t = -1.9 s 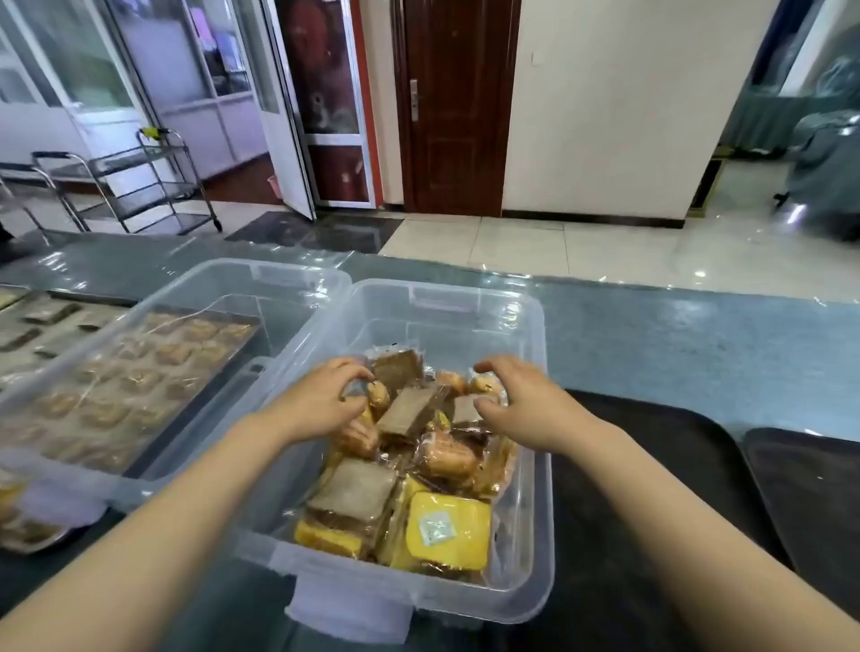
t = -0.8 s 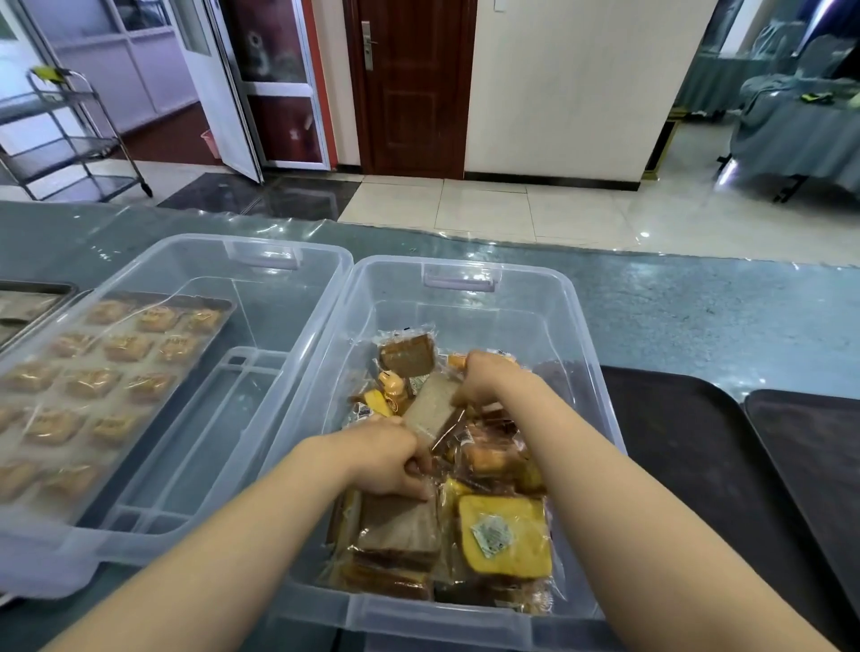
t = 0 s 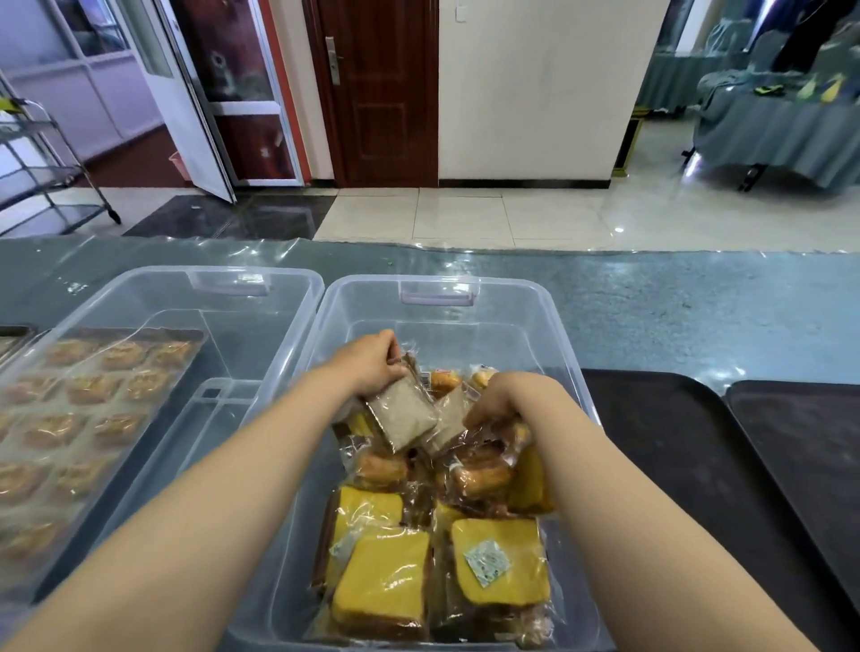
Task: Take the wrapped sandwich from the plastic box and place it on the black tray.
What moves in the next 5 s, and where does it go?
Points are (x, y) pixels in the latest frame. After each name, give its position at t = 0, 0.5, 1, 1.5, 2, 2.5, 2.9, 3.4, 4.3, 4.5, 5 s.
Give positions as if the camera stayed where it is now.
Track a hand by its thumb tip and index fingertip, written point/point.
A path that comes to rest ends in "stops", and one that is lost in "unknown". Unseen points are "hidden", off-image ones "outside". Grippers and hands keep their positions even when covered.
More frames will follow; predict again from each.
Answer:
wrapped brown sandwiches: (400, 411) (406, 405) (439, 376) (706, 453) outside outside outside outside stops
wrapped brown sandwiches: (450, 417) (454, 415) (491, 351) (738, 395) (817, 643) outside outside outside stops
left hand: (407, 369)/(394, 356) (407, 368)/(403, 357) (438, 335)/(425, 308) (686, 373)/(700, 340) (834, 641)/(832, 619) outside outside/(756, 622) (744, 493)/(744, 449) (423, 562)/(414, 510) (414, 571)/(412, 512) (394, 551)/(396, 530)
right hand: (468, 425)/(486, 424) (470, 413)/(487, 402) (506, 345)/(518, 330) (785, 405)/(816, 374) outside outside outside (804, 505)/(797, 443) (483, 571)/(479, 504) (475, 593)/(456, 485) (485, 585)/(461, 508)

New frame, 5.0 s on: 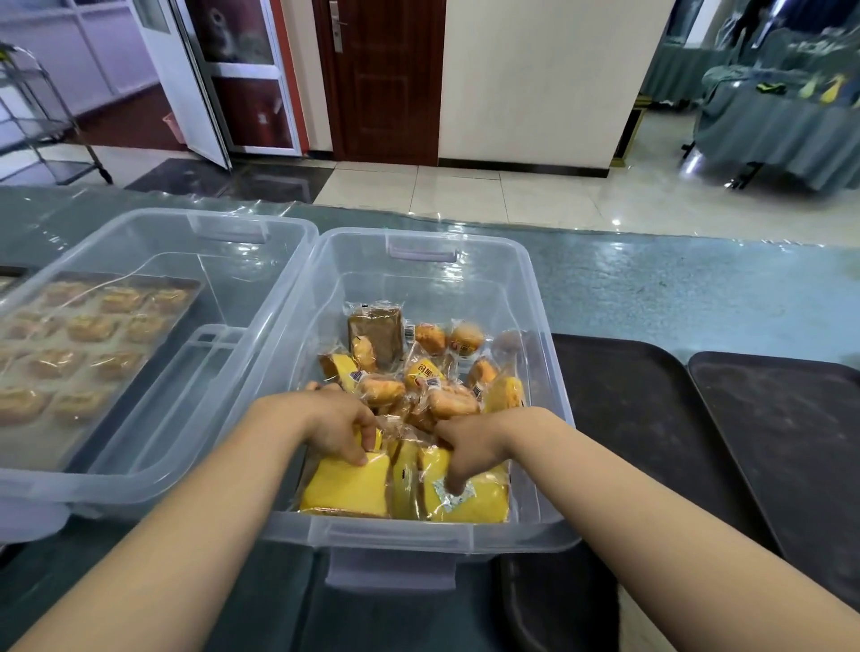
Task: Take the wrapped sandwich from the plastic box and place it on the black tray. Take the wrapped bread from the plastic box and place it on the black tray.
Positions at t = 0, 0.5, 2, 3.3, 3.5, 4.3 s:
wrapped yellow sandwiches: (347, 481) (355, 463) outside outside stops
wrapped yellow sandwiches: (465, 487) (450, 475) outside outside outside hidden
left hand: (372, 460)/(374, 446) (370, 417)/(376, 413) outside outside/(853, 474) (807, 462)/(795, 425) (429, 343)/(426, 306)
right hand: (449, 490)/(434, 434) (436, 472)/(437, 433) outside outside outside (511, 354)/(515, 313)

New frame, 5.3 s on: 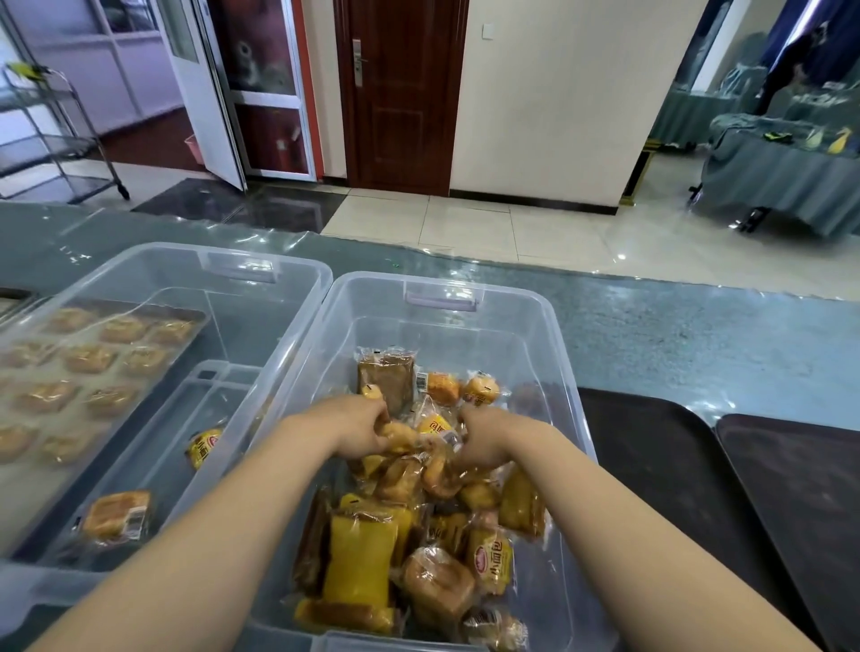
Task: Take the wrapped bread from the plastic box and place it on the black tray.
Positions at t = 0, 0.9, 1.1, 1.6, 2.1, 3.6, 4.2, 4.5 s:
wrapped small bread rolls: (394, 430) (383, 416) (394, 409) (393, 409) (398, 414) outside outside outside
wrapped small bread rolls: (450, 468) (466, 453) (464, 447) (443, 427) (444, 448) outside outside outside
left hand: (394, 438)/(388, 414) (387, 417)/(367, 412) (396, 402)/(377, 391) (388, 403)/(377, 392) (405, 416)/(389, 392) outside outside outside
right hand: (448, 461)/(458, 414) (433, 426)/(452, 426) (436, 432)/(446, 388) (433, 404)/(436, 385) (418, 453)/(443, 405) outside outside outside

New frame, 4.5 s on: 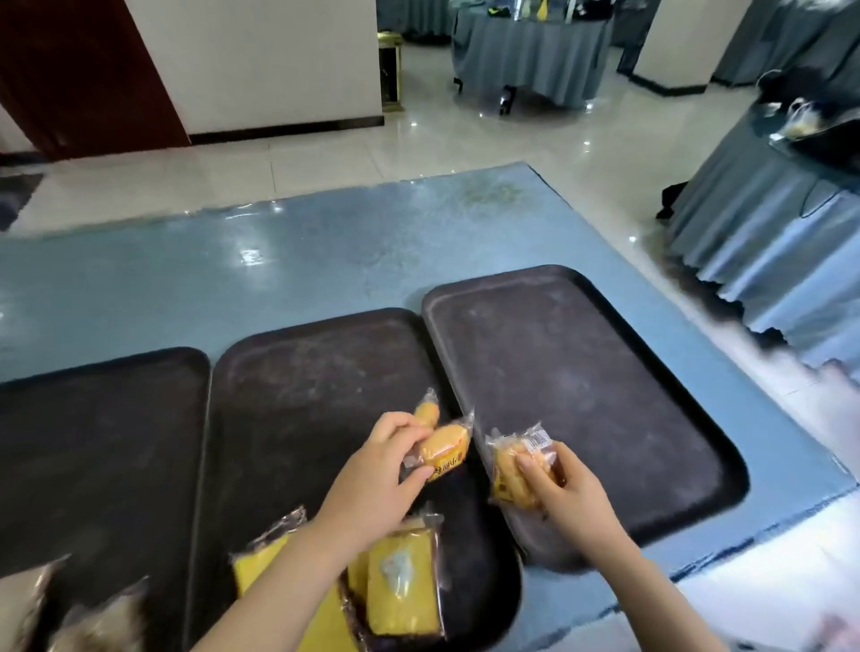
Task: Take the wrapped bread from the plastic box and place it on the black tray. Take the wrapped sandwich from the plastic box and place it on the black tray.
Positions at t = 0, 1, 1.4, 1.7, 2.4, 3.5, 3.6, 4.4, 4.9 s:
wrapped small bread rolls: (441, 441) (580, 477) stops
wrapped small bread rolls: (519, 470) (666, 465) (689, 467) stops
left hand: (432, 464)/(435, 429) (578, 522)/(613, 479) (503, 483)/(520, 437) (324, 473)/(340, 430) outside outside outside outside outside
right hand: (520, 459)/(542, 481) (678, 439)/(712, 416) (574, 421)/(588, 386) (411, 431)/(428, 390) (43, 502)/(77, 445) outside outside outside outside

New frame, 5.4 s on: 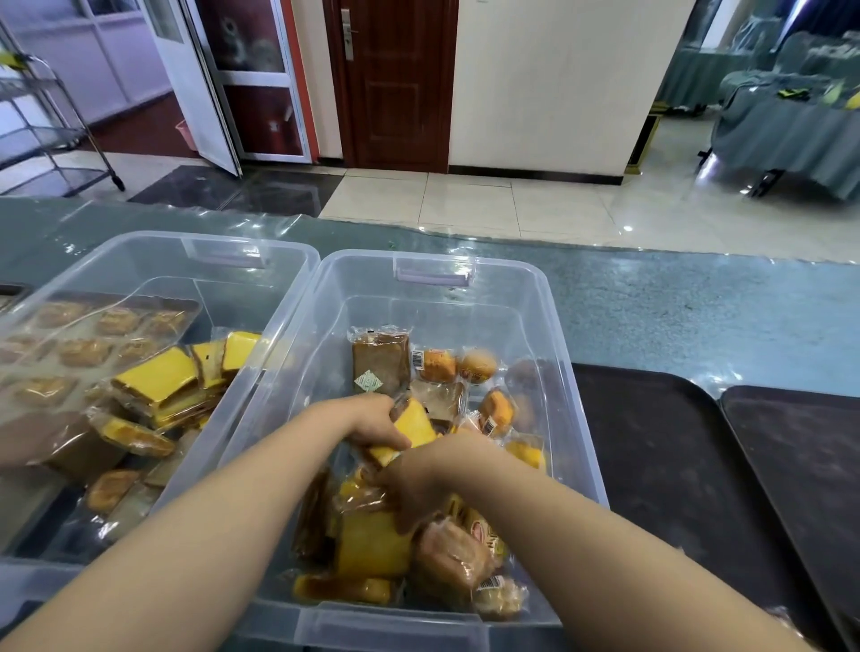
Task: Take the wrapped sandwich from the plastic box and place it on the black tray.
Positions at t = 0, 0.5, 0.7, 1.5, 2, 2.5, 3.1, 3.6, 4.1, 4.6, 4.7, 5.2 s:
wrapped yellow sandwiches: (407, 428) (401, 437) (435, 421) (522, 472) (531, 432) (845, 397) outside outside outside stops
wrapped yellow sandwiches: (372, 538) (464, 418) (505, 339) (644, 396) (733, 481) outside outside outside outside stops
left hand: (411, 446)/(391, 420) (413, 424)/(403, 413) (444, 418)/(426, 410) (548, 489)/(521, 406) (526, 441)/(517, 394) (824, 397)/(832, 355) outside outside outside (714, 433)/(705, 393) (645, 414)/(634, 379) (400, 397)/(398, 379)
right hand: (400, 526)/(384, 494) (497, 417)/(485, 398) (525, 355)/(532, 340) (638, 425)/(633, 405) (746, 508)/(729, 497) outside outside outside outside (751, 469)/(746, 415) (683, 450)/(676, 393) (433, 421)/(434, 393)

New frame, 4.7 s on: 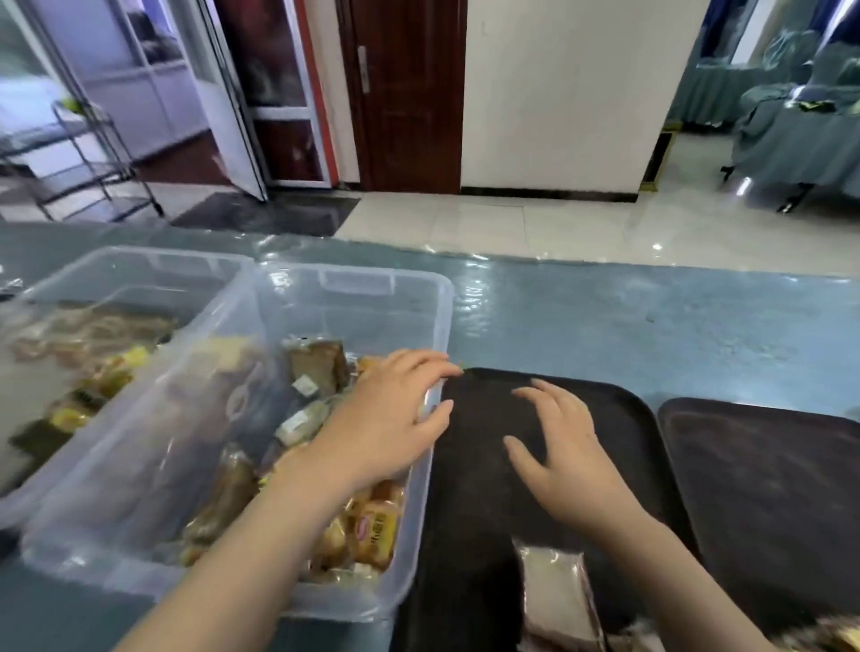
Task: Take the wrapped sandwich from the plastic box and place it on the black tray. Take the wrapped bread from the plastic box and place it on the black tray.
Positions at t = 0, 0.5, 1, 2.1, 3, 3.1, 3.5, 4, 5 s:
wrapped small bread rolls: hidden (294, 492) (301, 496) (285, 510) (279, 366) (308, 355) (638, 432) (787, 582) outside
wrapped small bread rolls: hidden (332, 441) (346, 445) (350, 448) (361, 333) (398, 325) (720, 443) outside outside
left hand: (452, 398)/(461, 369) (290, 389)/(298, 374) (302, 477)/(324, 430) (279, 527)/(344, 476) (288, 401)/(288, 361) (316, 395)/(308, 352) (600, 474)/(561, 416) (757, 625)/(727, 568) outside
right hand: (505, 436)/(512, 385) (312, 409)/(328, 387) (353, 447)/(363, 404) (356, 454)/(377, 433) (377, 351)/(385, 330) (394, 347)/(419, 323) (687, 466)/(708, 427) outside outside

